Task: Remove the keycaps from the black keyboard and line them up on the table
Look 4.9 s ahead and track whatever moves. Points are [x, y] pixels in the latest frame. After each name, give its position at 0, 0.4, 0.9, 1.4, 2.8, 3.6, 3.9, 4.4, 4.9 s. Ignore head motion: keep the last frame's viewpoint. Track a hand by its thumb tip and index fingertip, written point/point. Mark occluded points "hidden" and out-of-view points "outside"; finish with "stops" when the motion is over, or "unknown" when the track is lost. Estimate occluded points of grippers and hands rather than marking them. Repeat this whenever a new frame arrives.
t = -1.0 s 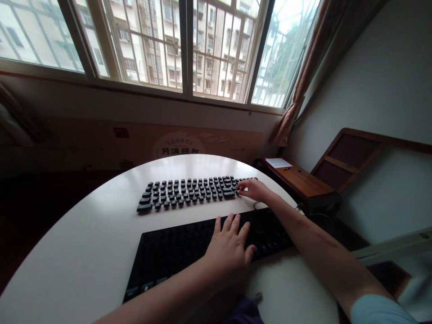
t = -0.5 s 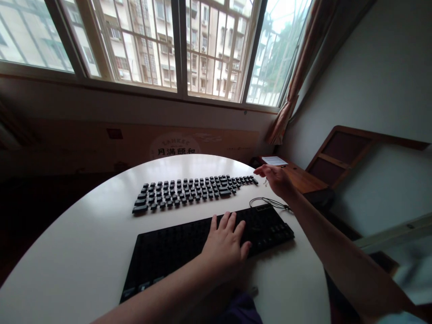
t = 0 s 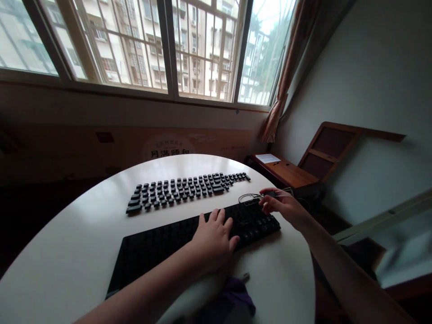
wire keycap puller: [273, 195] [283, 191] [272, 194] [274, 202] [263, 221] [269, 235] [260, 240] [255, 207] [247, 214]
small black keycap: hidden hidden hidden hidden hidden [246, 221] [240, 221] [233, 213] [234, 211]
left hand: [239, 237]/[232, 221] [237, 237]/[227, 228] [246, 251]/[238, 219] [244, 254]/[239, 221] [246, 252]/[239, 220] [245, 224]/[240, 223] [239, 225]/[237, 226] [237, 217]/[232, 221] [237, 214]/[232, 217]
right hand: [265, 197]/[261, 194] [278, 188]/[273, 189] [265, 191]/[263, 193] [268, 198]/[264, 207] [257, 219]/[257, 226] [261, 234]/[258, 236] [253, 238]/[251, 242] [252, 209]/[252, 213] [239, 215]/[233, 213]

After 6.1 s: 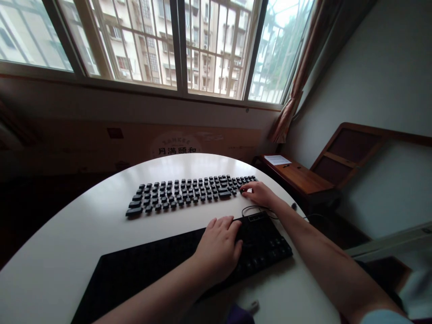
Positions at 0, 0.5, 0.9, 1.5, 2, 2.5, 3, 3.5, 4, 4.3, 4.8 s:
wire keycap puller: hidden hidden hidden [289, 169] [289, 218] [288, 228] [285, 228] [283, 231] [286, 233] [289, 232] [295, 240]
right hand: [244, 193]/[240, 190] [243, 192]/[240, 190] [241, 193]/[238, 190] [301, 158]/[276, 165] [282, 219]/[277, 219] [287, 219]/[283, 231] [280, 218]/[279, 230] [278, 224]/[278, 237] [284, 225]/[282, 238] [288, 222]/[286, 235] [284, 235]/[280, 242]

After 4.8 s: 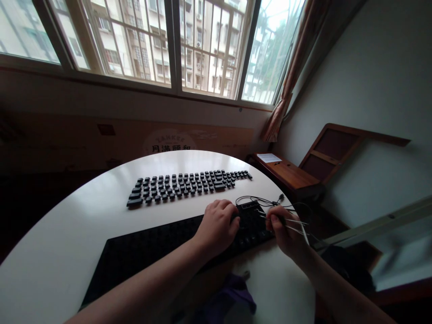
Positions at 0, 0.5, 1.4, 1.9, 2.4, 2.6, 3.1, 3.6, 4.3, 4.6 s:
wire keycap puller: [280, 220] [260, 237] [252, 223] hidden hidden hidden hidden hidden [266, 165] [279, 199]
small black keycap: [259, 214] [241, 217] [238, 214] [246, 190] [242, 180] [240, 182] stops
left hand: [237, 220]/[238, 216] [241, 222]/[238, 222] [242, 216]/[236, 220] [236, 209]/[234, 214] [234, 214]/[234, 218] [236, 223]/[236, 226] [236, 224]/[238, 226] [236, 225]/[238, 227] [237, 228]/[241, 227] [237, 226]/[236, 212]
right hand: [271, 217]/[268, 222] [256, 239]/[254, 243] [248, 222]/[241, 215] [249, 194]/[245, 191] [244, 183]/[241, 181] [242, 185]/[238, 182] [240, 186]/[236, 181] [239, 186]/[238, 184] [261, 159]/[252, 162] [284, 187]/[271, 193]

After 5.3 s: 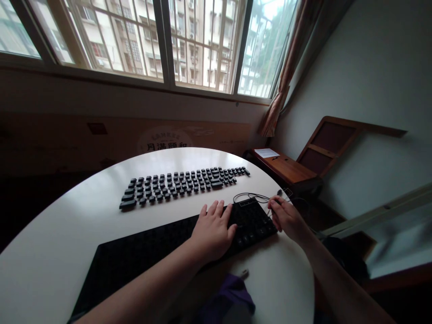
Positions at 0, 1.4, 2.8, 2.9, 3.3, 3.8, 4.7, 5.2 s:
wire keycap puller: [275, 204] [290, 215] [247, 220] [247, 219] hidden hidden hidden hidden
small black keycap: hidden [271, 217] [234, 211] [233, 211] [244, 168] [238, 180] stops
left hand: [235, 225]/[231, 206] [234, 225]/[231, 206] [236, 217]/[231, 222] [236, 215]/[231, 220] [232, 209]/[231, 214] stops
right hand: [269, 201]/[269, 209] [283, 211]/[279, 216] [242, 222]/[231, 215] [241, 220]/[231, 215] [243, 172]/[242, 171] [239, 180]/[235, 178] stops

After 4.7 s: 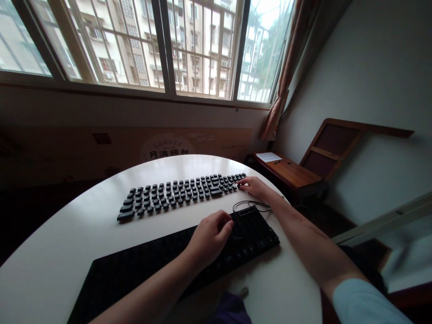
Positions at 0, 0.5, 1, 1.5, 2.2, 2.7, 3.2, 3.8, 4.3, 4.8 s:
wire keycap puller: hidden hidden [266, 174] [282, 219] [288, 218] [284, 221] [281, 220] [285, 221] [295, 222] [264, 256]
long black keycap: hidden hidden hidden hidden [274, 238] [274, 238] [274, 238] [275, 237] [276, 226] [242, 233]
left hand: [231, 224]/[232, 227] [231, 223]/[232, 227] [231, 227]/[233, 229] [230, 227]/[233, 228] [234, 240]/[239, 231] [233, 241]/[237, 228] [234, 242]/[238, 230] [234, 242]/[238, 231] [235, 242]/[239, 232] [240, 232]/[236, 236]
right hand: [241, 187]/[236, 184] [240, 188]/[237, 184] [260, 178]/[255, 176] [286, 210]/[279, 221] [288, 206]/[287, 213] [285, 211]/[284, 218] [278, 214]/[277, 226] [282, 217]/[279, 227] [295, 216]/[287, 225] [262, 267]/[262, 271]

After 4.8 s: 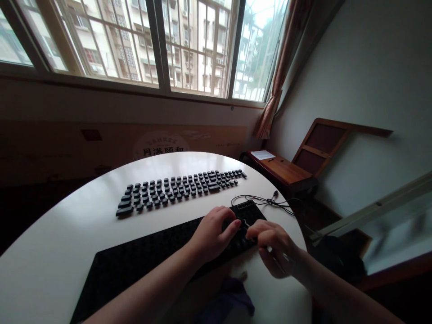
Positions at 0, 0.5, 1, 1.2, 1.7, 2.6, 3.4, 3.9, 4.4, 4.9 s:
wire keycap puller: [262, 240] [272, 234] [245, 212] [244, 209] hidden hidden [257, 173] [245, 160] [146, 237] [121, 282]
long black keycap: [242, 222] [230, 211] [230, 212] [229, 210] [242, 179] [240, 183] [241, 187] stops
left hand: [239, 222]/[235, 226] [232, 213]/[227, 220] [232, 209]/[225, 220] [232, 209]/[226, 219] [229, 206]/[227, 215] [230, 208]/[229, 216] [232, 208]/[228, 216] [164, 216]/[159, 220] [173, 228]/[170, 229] [167, 226]/[153, 234]
right hand: [260, 250]/[261, 253] [264, 230]/[261, 234] [238, 216]/[233, 213] [236, 216]/[232, 212] [243, 180]/[242, 179] [242, 185]/[239, 181] [252, 169]/[247, 171] [236, 161]/[236, 163] [132, 248]/[143, 248] [99, 298]/[106, 301]

